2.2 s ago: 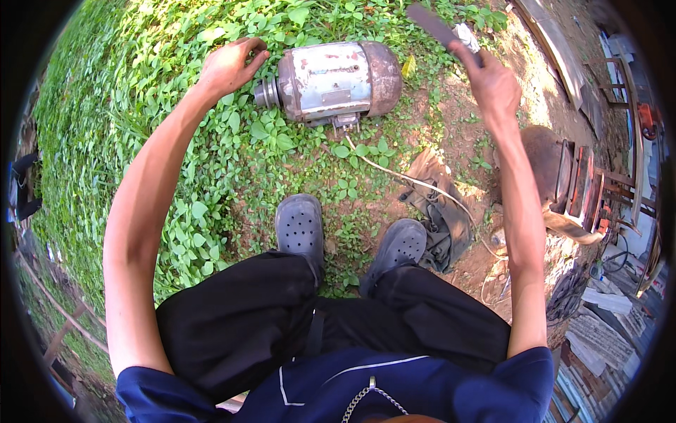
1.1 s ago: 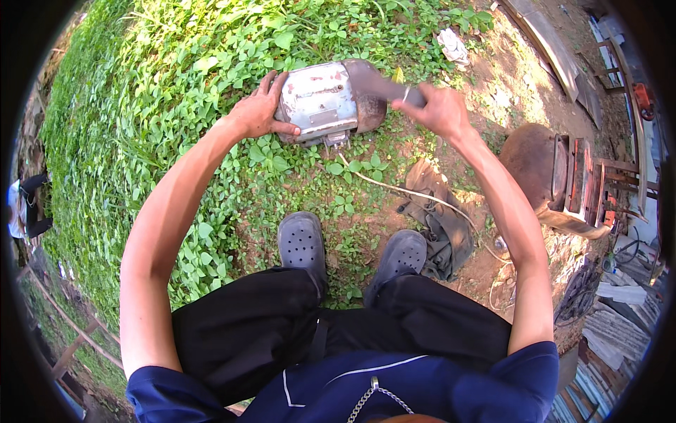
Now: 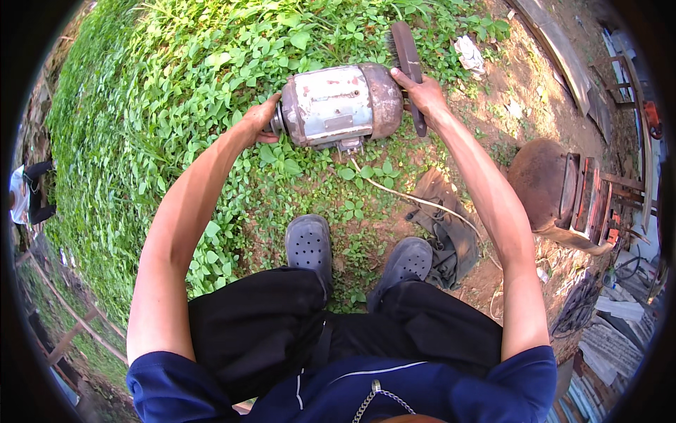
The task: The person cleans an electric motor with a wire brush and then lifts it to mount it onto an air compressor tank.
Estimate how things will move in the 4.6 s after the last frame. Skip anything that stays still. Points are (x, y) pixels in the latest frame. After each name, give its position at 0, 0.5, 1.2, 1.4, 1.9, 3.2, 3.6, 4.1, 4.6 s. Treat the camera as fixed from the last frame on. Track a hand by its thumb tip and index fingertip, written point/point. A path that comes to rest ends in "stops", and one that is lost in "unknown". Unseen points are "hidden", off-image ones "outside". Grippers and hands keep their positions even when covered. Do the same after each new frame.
rusty grey electric motor: (338, 105) (339, 104) (359, 108) (372, 105) (434, 109) (434, 98) stops
wooden-handled wire brush: (410, 69) (401, 60) (431, 77) (445, 88) (513, 84) (475, 61) (459, 68) (524, 76) (525, 89)
left hand: (277, 91)/(282, 114) (273, 97)/(277, 109) (302, 96)/(300, 108) (328, 80)/(319, 88) (461, 101)/(443, 65) (418, 57)/(417, 46) (415, 68)/(420, 46) (421, 53)/(417, 38) (442, 56)/(438, 47)
right hand: (390, 73)/(401, 85) (380, 72)/(391, 79) (414, 85)/(420, 95) (427, 88)/(429, 96) (498, 82)/(495, 89) (456, 92)/(473, 78) (458, 99)/(477, 86) (498, 83)/(504, 96) (501, 95)/(507, 107)

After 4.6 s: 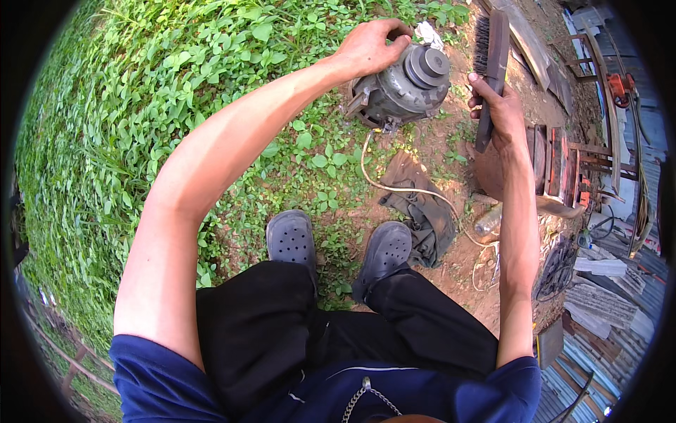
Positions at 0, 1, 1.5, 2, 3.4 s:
wooden-handled wire brush: (493, 69) (380, 143) (384, 139) (341, 102) (379, 105)
left hand: (410, 40)/(405, 32) (331, 24)/(316, 28) (318, 39)/(310, 48) (305, 46)/(299, 54) (325, 45)/(327, 40)
right hand: (470, 75)/(475, 86) (376, 165)/(386, 162) (376, 162)/(384, 169) (329, 132)/(339, 132) (388, 127)/(397, 156)

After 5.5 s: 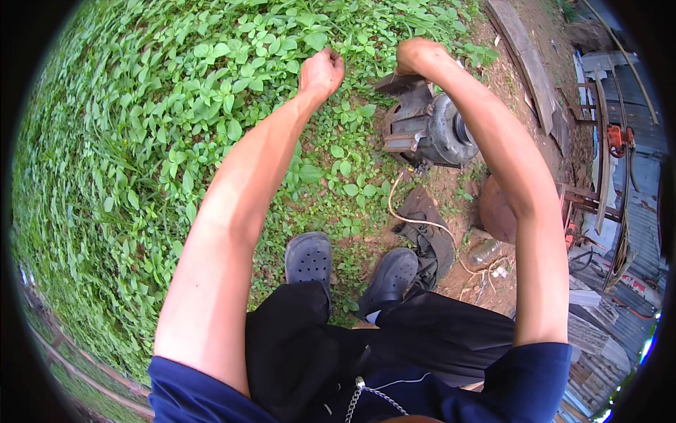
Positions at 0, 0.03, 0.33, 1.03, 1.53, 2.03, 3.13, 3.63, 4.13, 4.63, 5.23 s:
wooden-handled wire brush: (397, 81) (394, 81) (521, 73) (506, 233) (478, 226) (457, 247) (458, 240) (445, 252) (440, 252) (447, 265) (447, 265)
left hand: (338, 64)/(331, 64) (337, 62)/(330, 62) (365, 48)/(352, 58) (470, 129)/(476, 111) (513, 120)/(483, 112) (463, 121)/(442, 82) (490, 111)/(443, 104) (467, 83)/(433, 55) (472, 89)/(441, 65) (469, 82)/(440, 64) (477, 98)/(463, 77)
right hand: (404, 65)/(419, 65) (402, 63)/(417, 62) (522, 74)/(543, 96) (503, 235)/(501, 256) (477, 228)/(481, 242) (451, 256)/(460, 257) (456, 252)/(464, 251) (443, 270)/(453, 262) (440, 270)/(448, 264) (467, 249)/(469, 247) (565, 217)/(565, 218)

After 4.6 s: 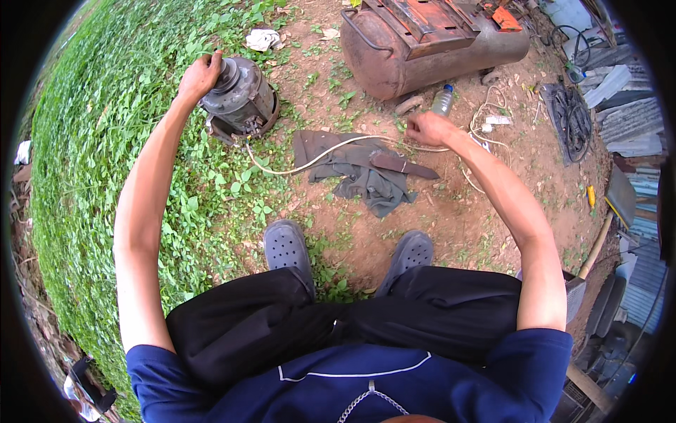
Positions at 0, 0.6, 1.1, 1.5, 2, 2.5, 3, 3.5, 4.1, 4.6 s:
left hand: (219, 51)/(210, 63) (235, 48)/(224, 49) (432, 39)/outside (426, 47)/outside (420, 38)/(400, 3) (202, 43)/(197, 55) (243, 70)/(221, 55) (228, 65)/(222, 70) (240, 77)/(233, 81) (215, 126)/(218, 137)
right hand: (408, 134)/(414, 130) (460, 3)/(473, 7) (446, 12)/(448, 4) (439, 11)/(447, 6) (440, 7)/(450, 3) (454, 35)/(465, 24) (295, 97)/(293, 80) (246, 77)/(257, 74) (254, 85)/(255, 92) (220, 106)/(239, 81)

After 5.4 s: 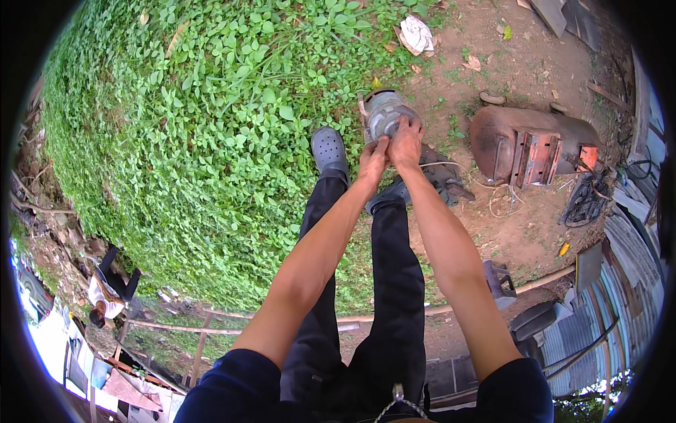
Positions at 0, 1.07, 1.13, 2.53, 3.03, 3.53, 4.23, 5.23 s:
rusty grey electric motor: (389, 122) (391, 142) (392, 143) (350, 156) (349, 157) (346, 157) (371, 207) (510, 192)
left hand: (385, 136)/(380, 142) (386, 150)/(379, 154) (384, 147)/(378, 152) (306, 145)/(308, 148) (303, 142)/(305, 148) (302, 141)/(306, 146) (340, 168)/(340, 170) (558, 143)/(548, 143)
right hand: (386, 137)/(401, 120) (386, 157)/(395, 152) (386, 157)/(392, 152) (391, 131)/(378, 139) (387, 127)/(370, 138) (384, 126)/(367, 137) (428, 202)/(404, 196) (519, 221)/(514, 203)

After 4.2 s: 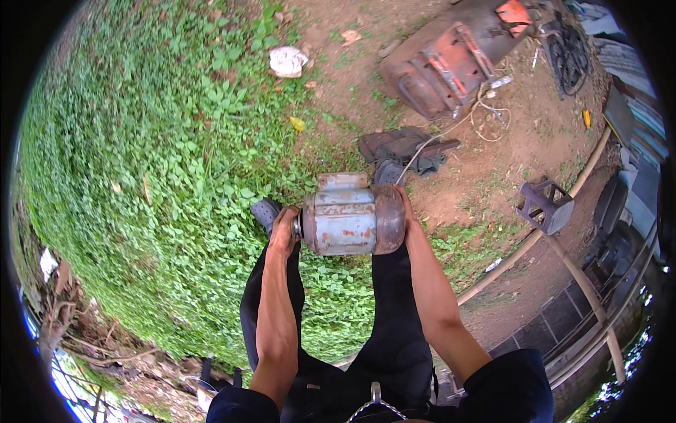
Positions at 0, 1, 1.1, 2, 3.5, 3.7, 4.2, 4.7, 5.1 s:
rusty grey electric motor: (352, 219) (460, 109) (459, 99) (453, 88) (450, 79) (448, 79) (455, 75) (486, 67) (504, 71)
left hand: (294, 210)/(299, 210) (433, 32)/(425, 41) (432, 27)/(426, 35) (431, 22)/(423, 33) (416, 15)/(414, 25) (416, 17)/(412, 26) (427, 4)/(410, 11) (511, 68)/(499, 28) (514, 82)/(500, 55)
right hand: (396, 182)/(375, 191) (493, 132)/(473, 120) (496, 122)/(472, 110) (489, 111)/(466, 101) (492, 106)/(466, 96) (492, 104)/(465, 95) (499, 128)/(474, 117) (494, 115)/(475, 108) (478, 196)/(468, 192)

